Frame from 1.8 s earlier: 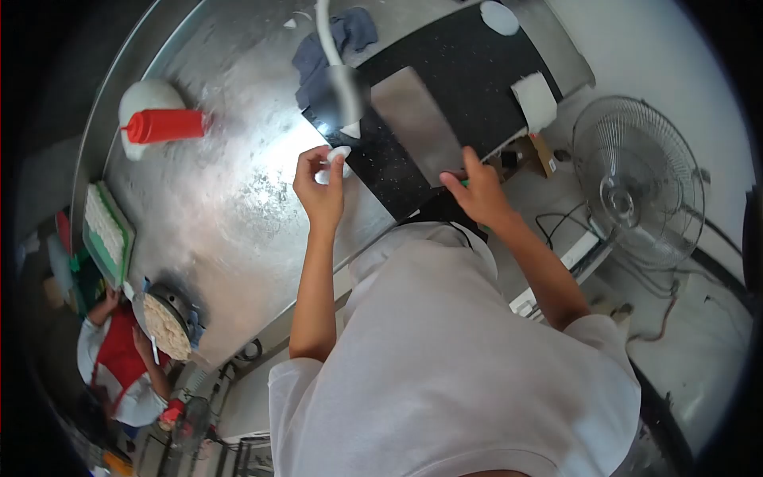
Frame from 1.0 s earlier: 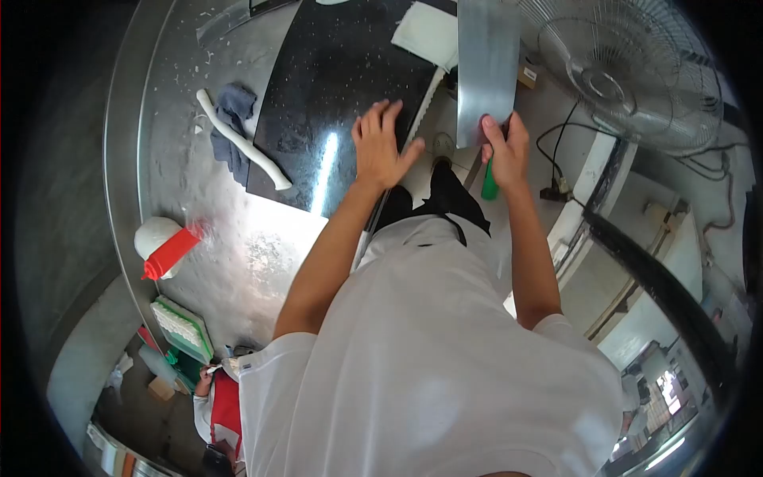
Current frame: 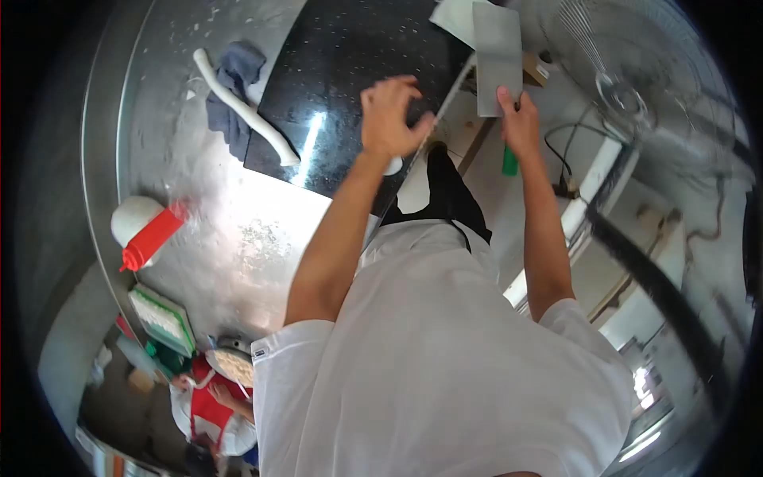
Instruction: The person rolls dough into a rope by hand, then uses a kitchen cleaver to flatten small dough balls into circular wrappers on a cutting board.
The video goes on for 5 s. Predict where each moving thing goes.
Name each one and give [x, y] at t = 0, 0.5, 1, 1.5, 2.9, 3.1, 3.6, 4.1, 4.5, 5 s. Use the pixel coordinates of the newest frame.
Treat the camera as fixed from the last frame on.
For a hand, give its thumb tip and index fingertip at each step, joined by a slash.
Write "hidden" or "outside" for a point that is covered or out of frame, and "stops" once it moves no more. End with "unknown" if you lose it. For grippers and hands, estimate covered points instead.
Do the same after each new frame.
green-handled cleaver: [498, 67] [414, 172] [394, 128] [404, 134] [426, 126] [417, 98] [428, 54] [412, 165] [421, 189] [429, 97]
white dough piece: [391, 165] [391, 165] [391, 165] [391, 165] [391, 165] [391, 165] [391, 165] [390, 159] [396, 116] outside
left hand: [429, 113]/[412, 86] [411, 122]/[374, 80] [422, 129]/[417, 69] [436, 132]/[430, 71] [450, 124]/[442, 60] [440, 102]/[437, 37] [437, 83]/[457, 39] [381, 148]/[396, 142] [382, 119]/[385, 101] outside
right hand: [496, 95]/[503, 105] [426, 207]/[437, 186] [418, 176]/[435, 139] [429, 178]/[446, 141] [449, 164]/[455, 121] [434, 149]/[445, 107] [435, 86]/[447, 62] [423, 191]/[429, 169] [452, 220]/[453, 196] [472, 119]/[470, 106]

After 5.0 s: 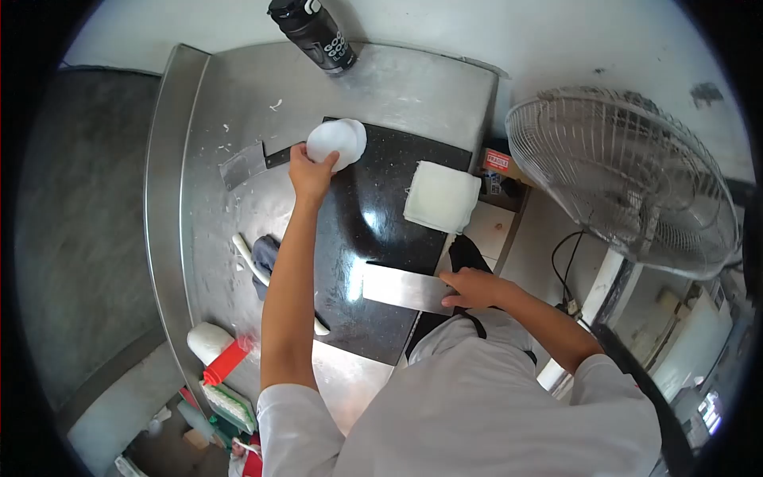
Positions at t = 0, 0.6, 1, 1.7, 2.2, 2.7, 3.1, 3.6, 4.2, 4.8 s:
green-handled cleaver: [410, 290] [365, 292] [326, 326] [446, 321] [454, 303] [490, 200] [455, 203] [494, 328] [397, 331] [390, 321]
white dough piece: hidden [320, 329] [319, 326] [390, 323] [387, 323] [388, 321] stops
left hand: [335, 152]/[312, 149] [318, 341]/[308, 337] [319, 334]/[309, 334] [380, 328]/[377, 322] [389, 328]/[378, 309] [429, 320]/[405, 285] [429, 323]/[402, 295] [411, 301]/[387, 277] [411, 318]/[389, 287] [411, 312]/[409, 274]
right hand: [445, 306]/[448, 287] [402, 292]/[398, 278] [357, 324]/[353, 318] [451, 350]/[462, 338] [461, 341]/[472, 329] [483, 244]/[488, 238] [452, 232]/[471, 226] [473, 349]/[487, 348] [421, 352]/[428, 330] [403, 347]/[420, 319]

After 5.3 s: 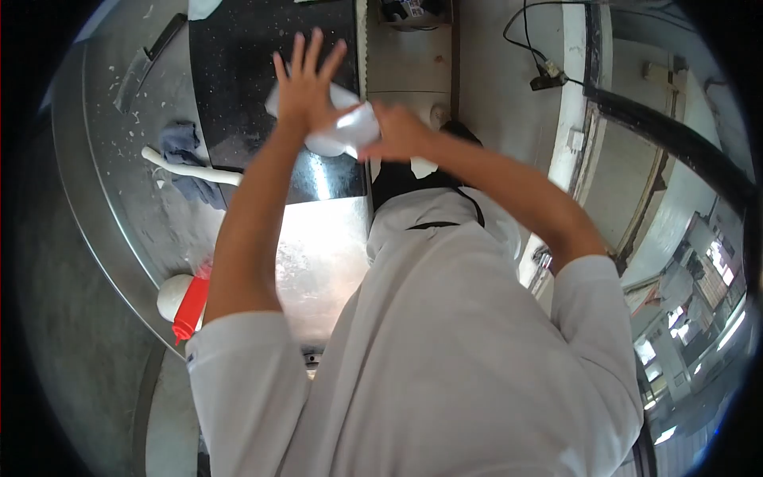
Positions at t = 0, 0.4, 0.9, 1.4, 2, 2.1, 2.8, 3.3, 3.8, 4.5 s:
green-handled cleaver: [330, 117] [334, 81] [324, 77] [329, 72] [322, 82] [324, 106] [323, 82] [360, 171] [342, 151] [301, 49]
white dough piece: [327, 138] [327, 138] [327, 138] [327, 138] [327, 138] [327, 138] [331, 132] [326, 139] [243, 58] [206, 6]
left hand: [362, 107]/[349, 47] [358, 67]/[324, 18] [341, 62]/[286, 24] [348, 60]/[289, 20] [345, 73]/[303, 22] [346, 87]/[309, 34] [325, 136]/[350, 93] [309, 132]/[312, 122] [247, 56]/[234, 43] [204, 139]/[193, 148]
right hand: [363, 159]/[374, 114] [377, 113]/[377, 69] [374, 92]/[362, 52] [378, 88]/[362, 50] [367, 106]/[362, 71] [367, 120]/[368, 82] [363, 105]/[357, 77] [404, 185]/[401, 161] [392, 170]/[391, 145] [357, 28]/[350, 17]

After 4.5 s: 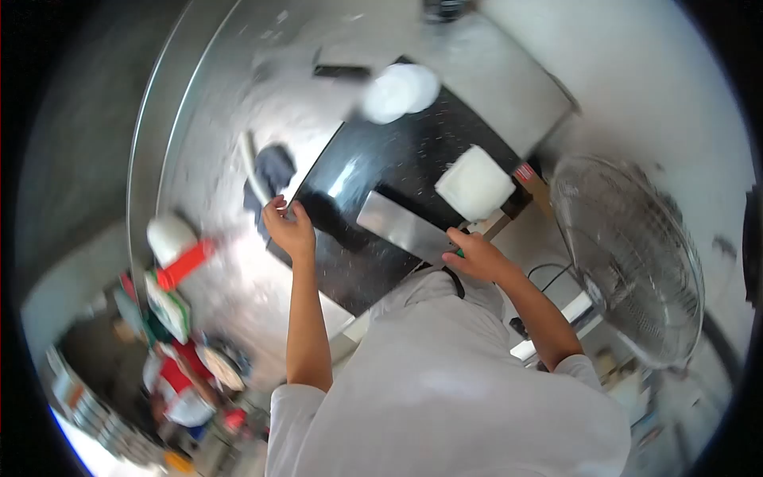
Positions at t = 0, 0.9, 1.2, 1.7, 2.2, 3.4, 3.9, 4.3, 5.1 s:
green-handled cleaver: [408, 229] [328, 256] [441, 285] [484, 275] [500, 178] [377, 297] [392, 256] [400, 275] [396, 266]
white dough piece: hidden [292, 269] [372, 286] [376, 279] stops
left hand: [297, 204]/[285, 200] [298, 271]/[292, 268] [371, 286]/[363, 274] [406, 272]/[408, 245] [412, 285]/[409, 247] [390, 282]/[379, 247] [416, 251]/[423, 211] [418, 284]/[434, 246] [419, 266]/[428, 223]
right hand: [446, 257]/[451, 240] [362, 278]/[362, 261] [433, 316]/[448, 306] [472, 305]/[471, 302] [496, 202]/[505, 214] [387, 321]/[405, 307] [395, 292]/[421, 272] [404, 309]/[431, 287] [410, 304]/[427, 270]

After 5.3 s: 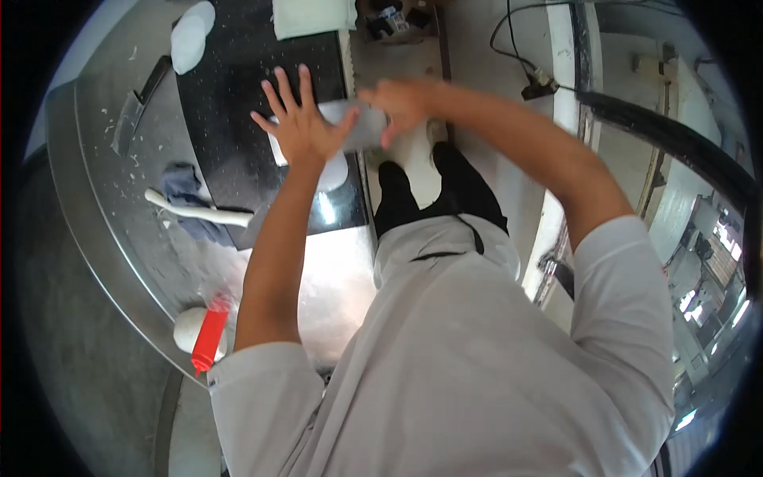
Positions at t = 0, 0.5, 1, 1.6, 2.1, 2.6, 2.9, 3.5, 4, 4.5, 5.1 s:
green-handled cleaver: [334, 128] [308, 123] [323, 140] [370, 193] [315, 131] [271, 103] [226, 186] [270, 174] [406, 82] outside [330, 10]
white dough piece: [323, 168] [323, 168] [324, 170] [294, 165] [186, 43] [188, 54] stops
white dough piece: hidden hidden hidden hidden hidden [244, 220] [244, 220] [261, 216] [327, 172] hidden hidden
left hand: [354, 109]/[302, 66] [330, 105]/[290, 56] [314, 172]/[336, 133] [282, 175]/[276, 164] [185, 52]/[171, 57] [242, 231]/[231, 237] [257, 225]/[243, 232] [265, 219]/[257, 224] [321, 177]/[301, 168] [362, 126]/[301, 104] [360, 131]/[306, 117]
right hand: [388, 146]/[368, 105] [358, 148]/[353, 104] [362, 165]/[357, 136] [413, 213]/[413, 186] [367, 142]/[364, 112] [316, 80]/[310, 63] [249, 144]/[236, 135] [312, 170]/[301, 149] [426, 129]/[436, 112] [361, 10]/[374, 13] [346, 31]/[369, 29]

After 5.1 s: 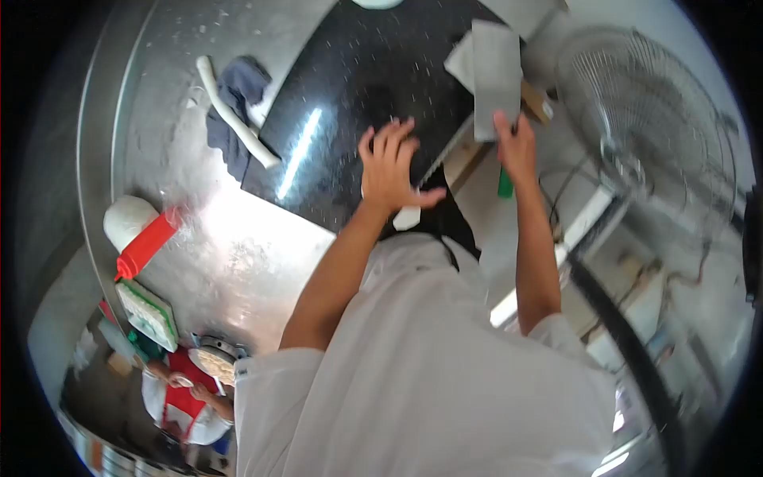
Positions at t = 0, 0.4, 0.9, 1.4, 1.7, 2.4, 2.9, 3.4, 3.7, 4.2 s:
green-handled cleaver: [497, 86] [493, 224] [384, 203] [398, 150] [396, 195] [412, 157] [419, 154] [423, 139] [404, 159] [407, 145]
left hand: [441, 192]/[415, 147] [433, 176]/[412, 133] [411, 197]/[391, 144] [425, 149]/[428, 93] [423, 207]/[443, 153] [438, 155]/[438, 99] [441, 151]/[444, 95] [442, 142]/[454, 89] [426, 158]/[450, 114] [391, 180]/[434, 176]
right hand: [494, 114]/[501, 122] [480, 245]/[483, 254] [403, 239]/[420, 215] [408, 199]/[434, 167] [403, 239]/[429, 207] [437, 199]/[449, 157] [440, 194]/[453, 155] [437, 185]/[453, 148] [416, 200]/[437, 168] [417, 185]/[430, 165]

